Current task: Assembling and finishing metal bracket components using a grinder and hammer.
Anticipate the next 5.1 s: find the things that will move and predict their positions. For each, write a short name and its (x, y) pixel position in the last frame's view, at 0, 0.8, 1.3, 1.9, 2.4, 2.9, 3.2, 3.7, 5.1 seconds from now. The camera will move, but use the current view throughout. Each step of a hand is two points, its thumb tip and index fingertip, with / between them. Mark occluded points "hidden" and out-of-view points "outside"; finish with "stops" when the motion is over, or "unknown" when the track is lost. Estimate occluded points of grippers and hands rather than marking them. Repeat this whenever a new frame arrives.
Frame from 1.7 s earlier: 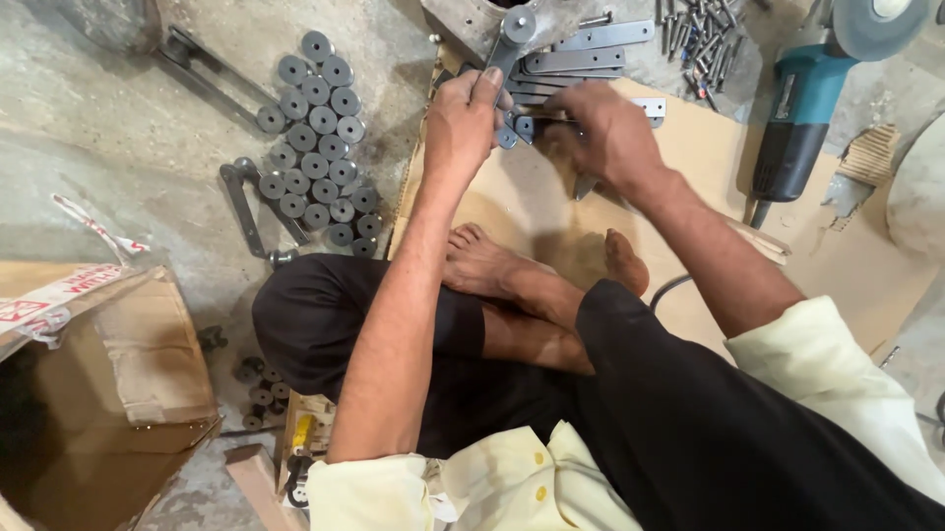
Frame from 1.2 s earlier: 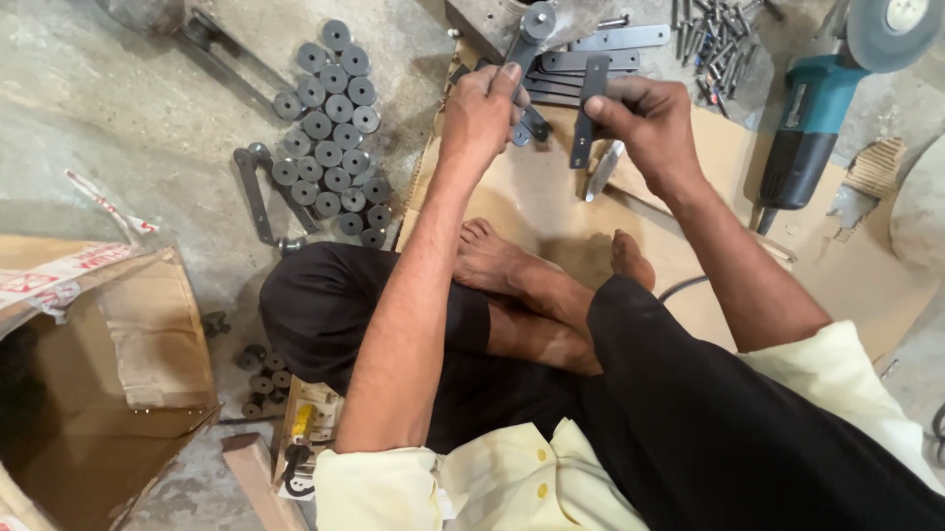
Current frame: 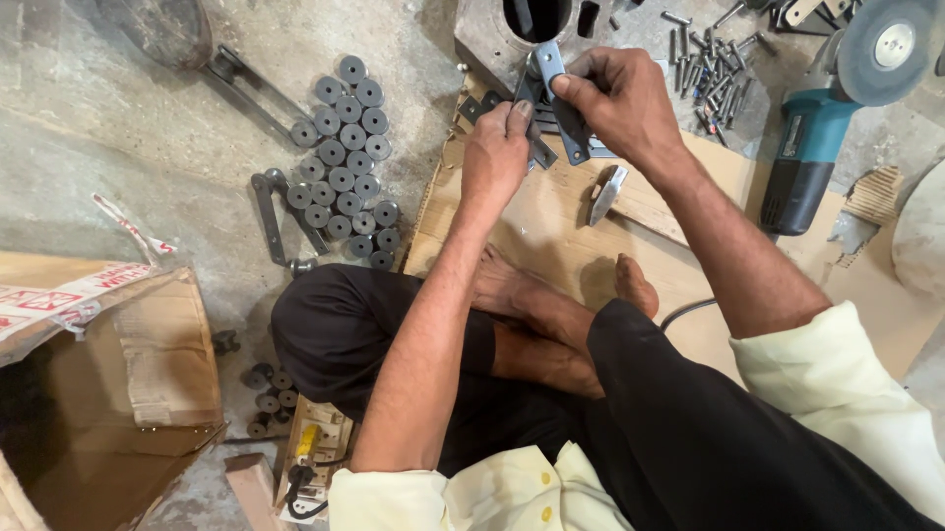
flat metal strip with holes: (563, 102) (532, 102) (528, 88) stops
wooden-handled hammer: (672, 227) (672, 227) (672, 227) (649, 196) (615, 100) (655, 231) (652, 271) stops
teal angle grinder: (821, 121) (821, 121) (821, 121) (821, 121) (821, 121) (821, 121) (822, 121) (803, 133) (739, 123)
left hand: (523, 100)/(528, 128) (505, 100)/(507, 99) (525, 111)/(526, 153) (528, 111)/(523, 159) (526, 112)/(519, 155) (512, 107)/(516, 152) (511, 104)/(514, 141) (504, 109)/(500, 129) (494, 101)/(494, 123)
right hand: (562, 82)/(568, 87) (538, 78)/(540, 105) (538, 84)/(540, 108) (651, 208)/(662, 189) (619, 100)/(639, 78) (680, 228)/(702, 200) (804, 160)/(820, 154) (862, 129)/(762, 135) (715, 156)/(791, 126)

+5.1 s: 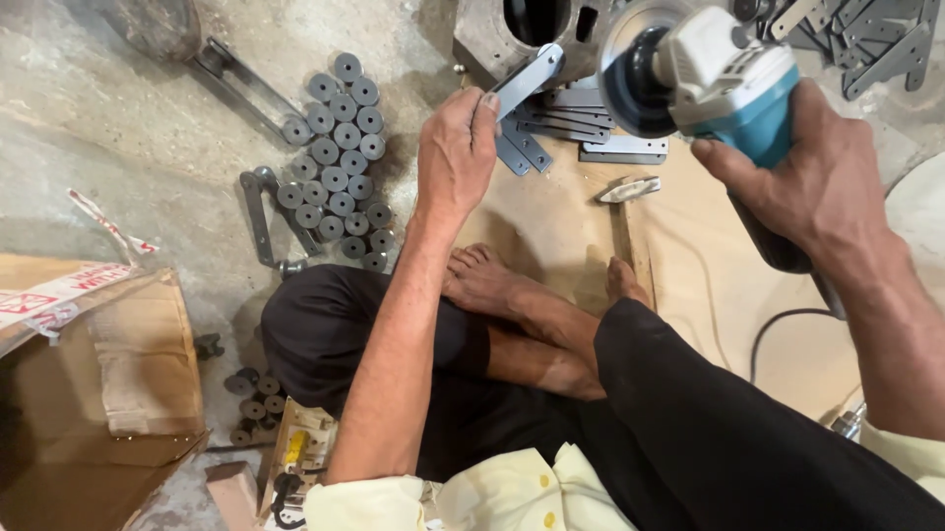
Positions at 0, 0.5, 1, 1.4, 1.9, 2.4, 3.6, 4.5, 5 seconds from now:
teal angle grinder: (738, 118) (684, 114) (682, 124) (679, 126) (674, 126) (716, 129) (665, 132) (804, 166) (817, 133)
left hand: (488, 97)/(487, 120) (492, 98)/(486, 121) (495, 98)/(485, 119) (496, 97)/(485, 118) (496, 92)/(485, 119) (494, 97)/(487, 116) (496, 95)/(489, 114) (519, 101)/(504, 131) (506, 88)/(506, 126)
right hand: (706, 156)/(780, 127) (649, 156)/(722, 99) (644, 162)/(715, 115) (643, 165)/(715, 109) (638, 165)/(708, 112) (675, 151)/(739, 121) (635, 169)/(696, 118) (821, 186)/(747, 191) (766, 176)/(783, 170)

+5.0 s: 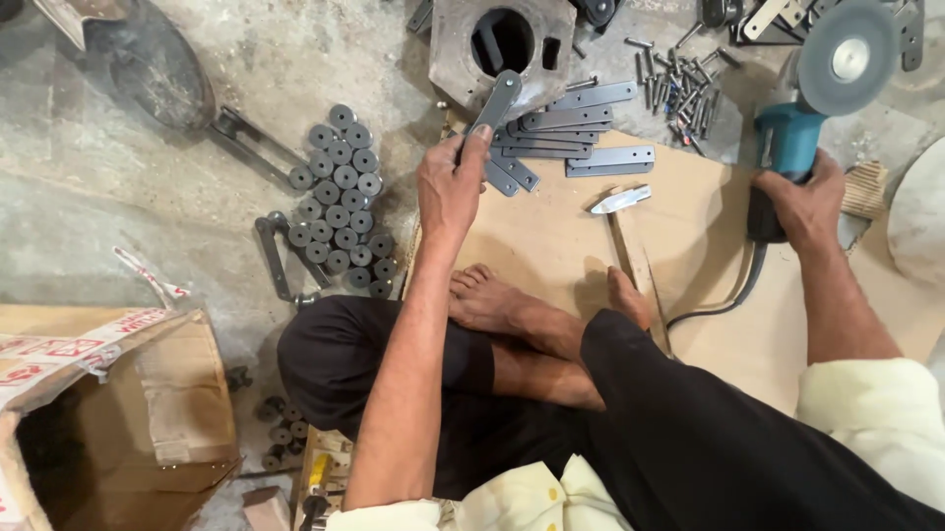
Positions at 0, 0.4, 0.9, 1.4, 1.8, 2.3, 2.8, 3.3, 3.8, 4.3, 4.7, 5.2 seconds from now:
metal strip with pin and roller: (489, 112) (487, 111) (490, 116) (493, 118) (487, 110) (487, 111) (495, 115) (495, 110) (492, 107) (499, 109) (494, 109) (497, 145)
flat metal strip with holes: (493, 112) (492, 111) (497, 117) (500, 119) (494, 112) (494, 113) (503, 117) (502, 112) (499, 109) (506, 111) (500, 111) (505, 145)
wooden-handled hammer: (636, 268) (636, 268) (693, 206) (680, 121) (690, 120) (697, 182) (634, 147) (679, 128) (638, 171) (649, 144) (626, 149) (681, 261)
left hand: (483, 128)/(488, 161) (485, 130)/(482, 160) (490, 137)/(484, 159) (493, 138)/(487, 159) (484, 133)/(477, 159) (485, 134)/(479, 159) (490, 137)/(484, 155) (491, 132)/(483, 149) (488, 129)/(479, 151) (491, 133)/(484, 151) (487, 131)/(477, 155) (484, 164)/(514, 173)
right hand: (761, 178)/(778, 170) (655, 249)/(678, 230) (667, 226)/(681, 202) (642, 154)/(646, 144) (650, 169)/(651, 151) (639, 186)/(655, 164) (617, 168)/(632, 159) (647, 151)/(646, 156) (632, 179)/(646, 159) (623, 164)/(634, 166) (605, 180)/(623, 161) (674, 259)/(699, 238)

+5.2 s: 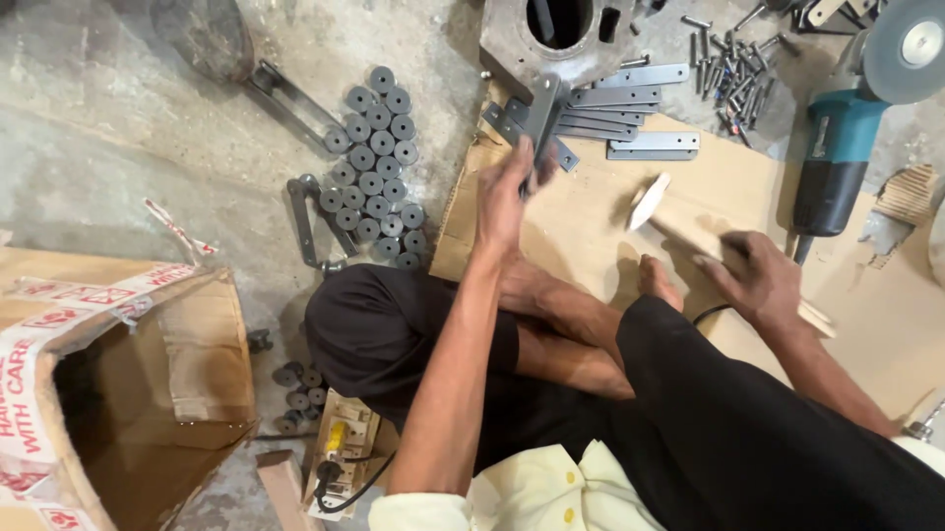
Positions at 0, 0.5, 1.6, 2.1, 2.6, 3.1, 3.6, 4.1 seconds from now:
metal strip with pin and roller: (537, 124) (567, 219) hidden hidden hidden hidden hidden hidden
flat metal strip with holes: (545, 124) (572, 219) hidden hidden hidden hidden hidden hidden
flat metal strip with holes: hidden hidden (545, 158) (551, 194) (544, 172) (557, 107) (550, 93) (546, 108)
small metal rivet pin: hidden hidden hidden hidden hidden (735, 76) (572, 44) hidden
left hand: (523, 142)/(551, 154) (575, 253)/(573, 251) (485, 232)/(482, 222) (493, 229)/(489, 216) (551, 184)/(559, 185) (541, 97)/(568, 118) (550, 106)/(564, 123) (550, 106)/(561, 121)
right hand: (704, 254)/(731, 234) (553, 192)/(560, 159) (557, 169)/(572, 139) (573, 202)/(573, 192) (687, 116)/(696, 106) (756, 64)/(760, 62) (586, 47)/(589, 32) (583, 73)/(562, 48)

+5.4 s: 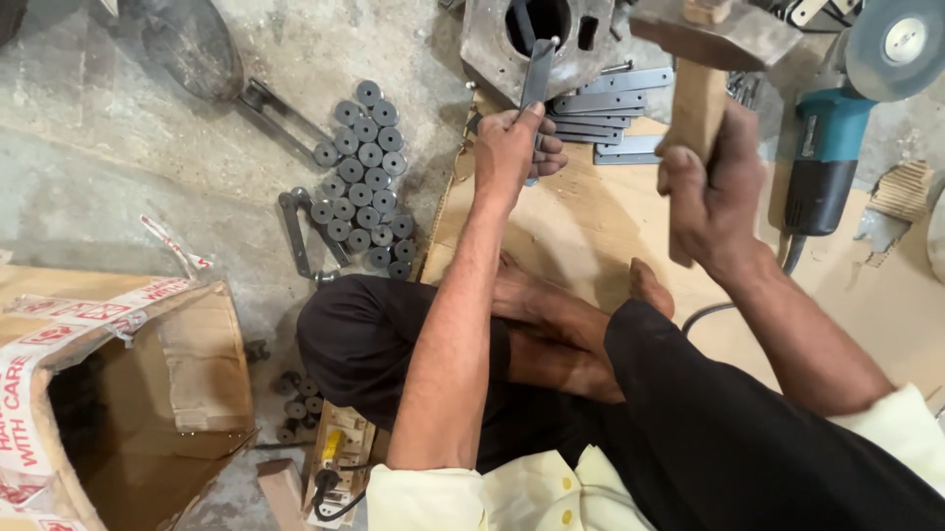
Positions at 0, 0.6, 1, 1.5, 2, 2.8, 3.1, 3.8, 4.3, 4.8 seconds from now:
wooden-handled hammer: (697, 125) (655, 120) (645, 120) (648, 111) (652, 102) (661, 170) (674, 225) (693, 228) stops
flat metal strip with holes: (533, 97) (536, 92) (537, 90) (533, 96) (530, 91) (539, 78) (412, 151) (393, 308) (447, 253) (464, 244)
small metal rivet pin: (552, 43) (547, 39) (547, 42) (544, 51) (539, 49) (545, 36) (401, 113) (433, 175) (454, 216) (477, 207)
round grey metal roller: hidden hidden hidden hidden hidden hidden hidden (410, 219) (482, 214) (496, 197)
left hand: (537, 102)/(550, 127) (539, 99)/(553, 126) (539, 99)/(553, 126) (539, 108)/(554, 134) (535, 102)/(549, 129) (537, 105)/(556, 122) (425, 178)/(425, 149) (363, 297)/(409, 302) (424, 237)/(461, 269) (450, 226)/(474, 263)
right hand: (665, 144)/(679, 113) (622, 91)/(646, 57) (622, 96)/(641, 97) (631, 107)/(648, 107) (621, 109)/(640, 91) (657, 195)/(672, 176) (659, 223)/(675, 193) (444, 238)/(420, 218) (506, 208)/(485, 189) (516, 196)/(499, 175)

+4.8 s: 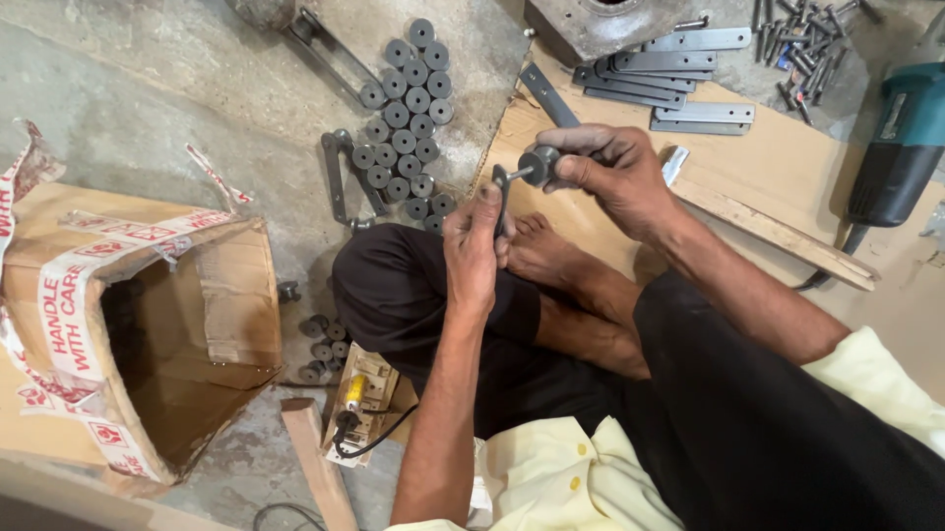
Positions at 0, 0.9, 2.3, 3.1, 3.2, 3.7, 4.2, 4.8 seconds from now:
wooden-handled hammer: (756, 223) (756, 223) (756, 223) (756, 223) (756, 223) (756, 223) (740, 217) (708, 68)
flat metal strip with holes: (501, 211) (582, 100) (596, 56) (591, 60) (592, 61) (582, 57) stops
small metal rivet pin: (518, 174) hidden (613, 14) (620, 16) (621, 17) (620, 6) (620, 6) hidden
round grey metal roller: (539, 165) (613, 39) (613, 17) (607, 25) (607, 24) hidden hidden hidden
flat metal strip with holes: hidden hidden (651, 106) (635, 66) (625, 68) (601, 49) (599, 45) (593, 54)
left hand: (489, 191)/(508, 231) (568, 79)/(601, 111) (589, 67)/(600, 99) (591, 68)/(599, 100) (590, 67)/(601, 92) (599, 68)/(576, 69) (596, 69)/(584, 121) (592, 68)/(581, 121)
right hand: (561, 166)/(544, 143) (606, 64)/(615, 12) (659, 108)/(654, 95) (630, 50)/(634, 61) (621, 49)/(625, 69) (605, 42)/(609, 72) (681, 223)/(704, 184) (683, 54)/(707, 16)

